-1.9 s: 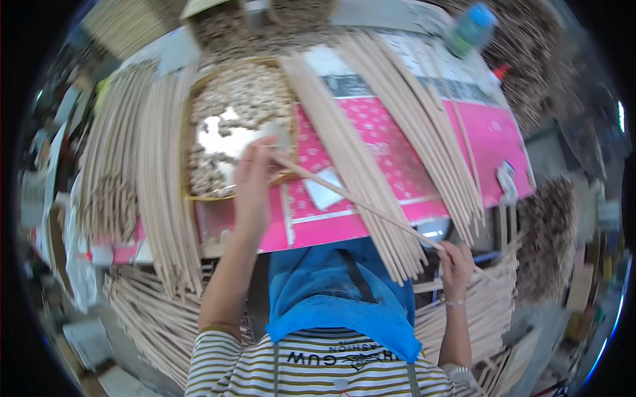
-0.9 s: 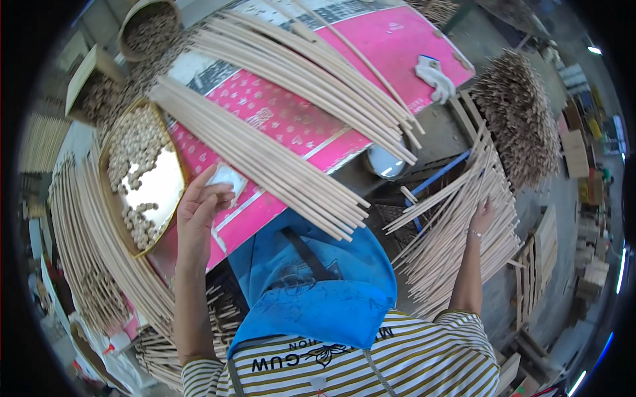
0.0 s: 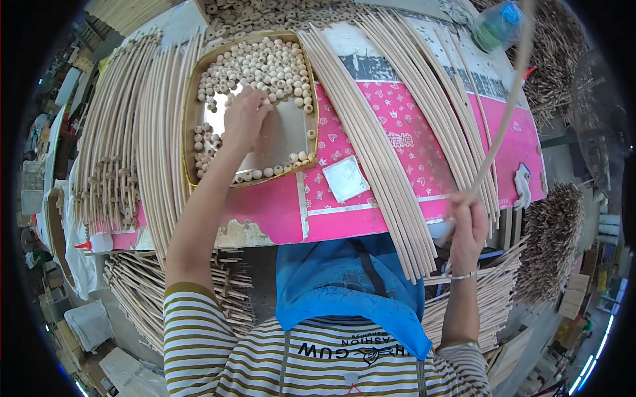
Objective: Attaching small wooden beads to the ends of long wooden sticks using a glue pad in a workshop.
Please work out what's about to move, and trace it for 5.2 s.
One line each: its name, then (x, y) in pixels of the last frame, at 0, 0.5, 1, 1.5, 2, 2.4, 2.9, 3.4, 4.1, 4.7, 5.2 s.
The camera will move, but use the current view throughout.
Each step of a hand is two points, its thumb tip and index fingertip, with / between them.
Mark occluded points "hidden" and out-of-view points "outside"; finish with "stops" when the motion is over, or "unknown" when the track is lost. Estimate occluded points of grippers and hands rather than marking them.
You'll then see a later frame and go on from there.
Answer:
long wooden stick: (507, 114) (465, 119) (455, 108) (466, 161) (475, 191) (478, 207) (463, 228) (421, 212) (475, 257) hidden hidden
small wooden bead: hidden (328, 189) (333, 186) (338, 183) (341, 187) (339, 187) (339, 180) (295, 155) hidden hidden hidden
left hand: (268, 106)/(265, 99) (326, 192)/(329, 178) (332, 187)/(336, 180) (333, 182)/(339, 176) (333, 187)/(342, 179) (332, 186)/(341, 179) (339, 178)/(348, 169) (313, 157)/(307, 141) (415, 124)/(409, 95) (329, 192)/(339, 178) (233, 140)/(233, 124)
right hand: (462, 202)/(452, 201) (362, 159)/(365, 156) (363, 164)/(364, 163) (405, 167)/(398, 167) (401, 186)/(395, 183) (395, 195)/(391, 190) (405, 204)/(398, 199) (448, 240)/(464, 222) (466, 277)/(462, 270) (484, 239)/(486, 232) (438, 229)/(435, 224)

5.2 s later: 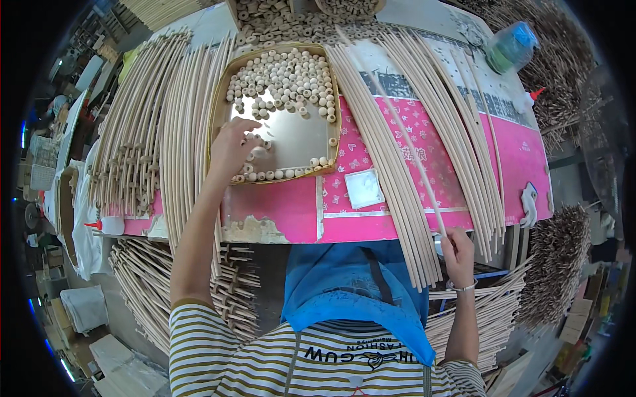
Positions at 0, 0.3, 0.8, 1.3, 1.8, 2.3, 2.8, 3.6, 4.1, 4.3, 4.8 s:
long wooden stick: (404, 132) (448, 104) (467, 104) (466, 117) (489, 168) (490, 187) (487, 194) (420, 233) (492, 315) (490, 326) (457, 307)
small wooden bead: hidden (264, 133) (350, 194) (353, 192) (364, 189) (364, 192) (365, 193) (284, 147) hidden hidden hidden
left hand: (256, 139)/(258, 124) (267, 138)/(267, 130) (352, 200)/(356, 187) (353, 196)/(353, 188) (363, 192)/(365, 186) (364, 196)/(366, 191) (361, 191)/(367, 181) (283, 138)/(293, 133) (430, 207)/(434, 188) (394, 203)/(400, 187) (370, 208)/(375, 192)
right hand: (445, 237)/(443, 233) (411, 201)/(414, 189) (380, 173)/(383, 170) (383, 180)/(386, 176) (414, 174)/(414, 173) (412, 185)/(411, 182) (414, 191)/(413, 188) (443, 258)/(449, 251) (473, 324)/(472, 323) (469, 333)/(474, 335) (435, 310)/(440, 313)

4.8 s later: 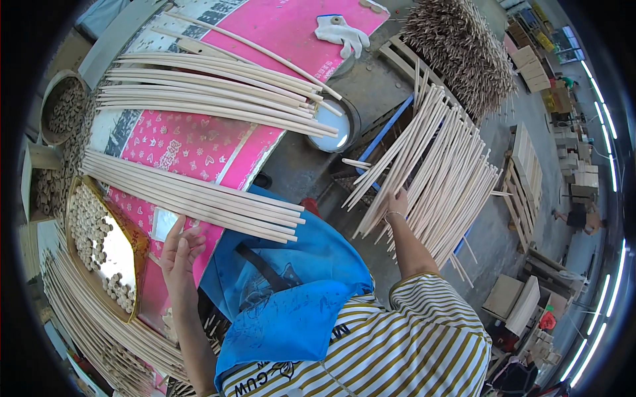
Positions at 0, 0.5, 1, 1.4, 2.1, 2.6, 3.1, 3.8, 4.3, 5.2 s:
long wooden stick: hidden hidden (154, 141) (144, 107) (117, 112) (137, 117) (155, 106) (152, 118) (163, 143) (207, 183)
small wooden bead: hidden hidden hidden hidden (172, 238) (168, 237) (170, 238) (171, 233) (171, 236) (145, 241)
left hand: (183, 240)/(181, 219) (185, 254)/(187, 234) (114, 277)/(107, 266) (108, 250)/(104, 250) (171, 242)/(171, 231) (165, 242)/(167, 232) (166, 243)/(170, 234) (167, 239)/(171, 232) (166, 241)/(171, 234) (146, 235)/(141, 223)
right hand: (390, 192)/(398, 189) (359, 118)/(359, 110) (260, 176)/(262, 174) (161, 207)/(158, 202) (150, 219)/(150, 214) (144, 188)/(148, 189) (157, 197)/(159, 196) (155, 187)/(156, 189) (157, 198)/(157, 199) (195, 212)/(190, 212)

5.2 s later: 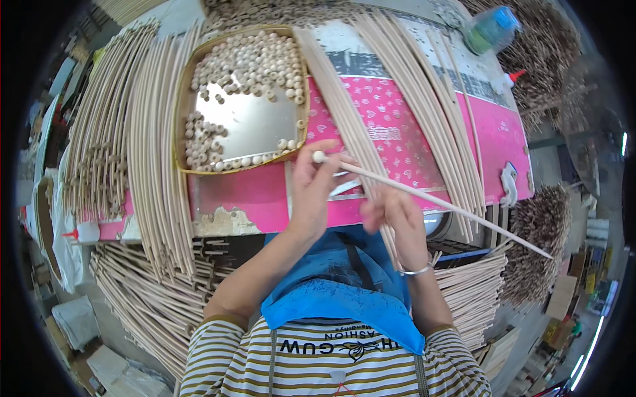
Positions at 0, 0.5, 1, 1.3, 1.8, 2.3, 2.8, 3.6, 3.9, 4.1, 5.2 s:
long wooden stick: (437, 201) (407, 224) (476, 290) hidden hidden hidden hidden hidden hidden hidden hidden
long wooden stick: hidden hidden hidden hidden (363, 135) (443, 122) (449, 98) (467, 126) (464, 151) (465, 160) (417, 188)
small wooden bead: (319, 157) (257, 115) hidden hidden hidden hidden hidden hidden hidden hidden hidden
small wooden bead: hidden hidden hidden hidden hidden hidden (317, 184) (323, 176) (328, 177) (328, 179) (280, 142)
left hand: (332, 157)/(331, 143) (248, 100)/(267, 98) (376, 171)/(384, 158) (320, 183)/(328, 170) (219, 123)/(221, 114) (220, 93)/(217, 89) (316, 189)/(322, 177) (323, 180)/(324, 169) (329, 182)/(330, 172) (328, 182)/(330, 175) (299, 140)/(299, 123)
right hand: (396, 198)/(384, 191) (425, 249)/(428, 243) (455, 300)/(457, 302) (471, 249)/(474, 245) (403, 226)/(404, 215) (443, 221)/(437, 220) (350, 150)/(351, 148) (378, 149)/(374, 149) (378, 157)/(371, 156) (376, 166)/(370, 164) (408, 209)/(413, 196)

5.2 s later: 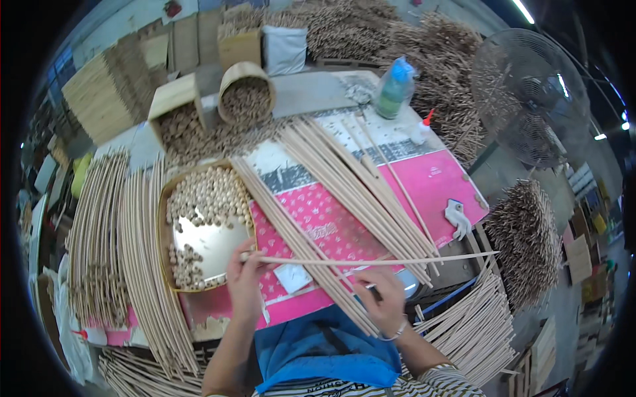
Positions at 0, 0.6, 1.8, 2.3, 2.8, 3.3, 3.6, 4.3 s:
long wooden stick: (373, 262) (336, 269) hidden hidden hidden hidden hidden hidden
long wooden stick: hidden hidden (310, 228) (418, 188) (363, 195) (362, 191) (376, 216) (388, 244)
small wooden bead: (244, 257) (257, 227) hidden hidden hidden hidden hidden hidden
small wooden bead: hidden hidden hidden (228, 220) (277, 280) (280, 275) (286, 274) (294, 276)
left hand: (257, 254)/(255, 240) (251, 218)/(260, 201) (207, 245)/(206, 233) (229, 222)/(228, 216) (277, 282)/(279, 273) (279, 277)/(281, 270) (283, 274)/(287, 267) (288, 277)/(292, 270)
right hand: (353, 284)/(354, 273) (414, 303)/(412, 300) (373, 295)/(371, 290) (362, 257)/(362, 258) (294, 254)/(296, 252) (307, 249)/(306, 249) (327, 243)/(323, 245) (328, 260)/(325, 260)

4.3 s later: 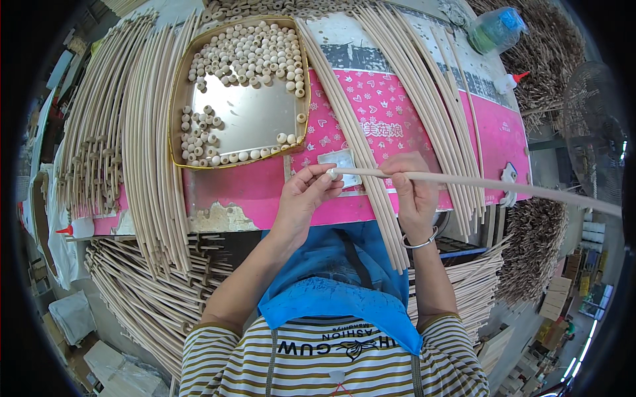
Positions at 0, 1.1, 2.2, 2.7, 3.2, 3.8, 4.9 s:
long wooden stick: (472, 182) (442, 261) (459, 286) hidden hidden hidden hidden
long wooden stick: hidden hidden hidden hidden (359, 135) (473, 103) (469, 125)
small wooden bead: (333, 174) (346, 113) hidden hidden hidden hidden hidden
left hand: (326, 174)/(332, 166) (346, 111)/(354, 95) (377, 154)/(386, 132) (327, 190)/(336, 165) (225, 118)/(232, 102) (251, 84)/(249, 77) (323, 177)/(321, 167)
right hand: (394, 170)/(388, 168) (443, 269)/(455, 258) (439, 303)/(438, 300) (456, 258)/(461, 251) (393, 215)/(399, 210) (402, 179)/(403, 179) (368, 148)/(368, 153)

